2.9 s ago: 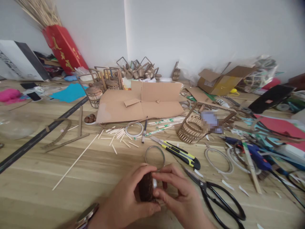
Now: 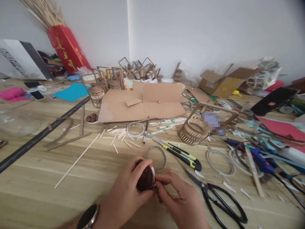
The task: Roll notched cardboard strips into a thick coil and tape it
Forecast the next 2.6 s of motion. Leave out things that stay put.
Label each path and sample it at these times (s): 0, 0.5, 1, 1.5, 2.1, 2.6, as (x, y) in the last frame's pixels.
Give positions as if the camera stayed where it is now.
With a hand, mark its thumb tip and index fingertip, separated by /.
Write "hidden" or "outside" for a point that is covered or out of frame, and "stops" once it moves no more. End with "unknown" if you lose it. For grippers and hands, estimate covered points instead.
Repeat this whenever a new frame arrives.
right hand: (160, 182)/(154, 182) (161, 182)/(157, 188) (168, 177)/(165, 183) (159, 181)/(156, 186) (165, 185)/(160, 190) (206, 155)/(207, 159)

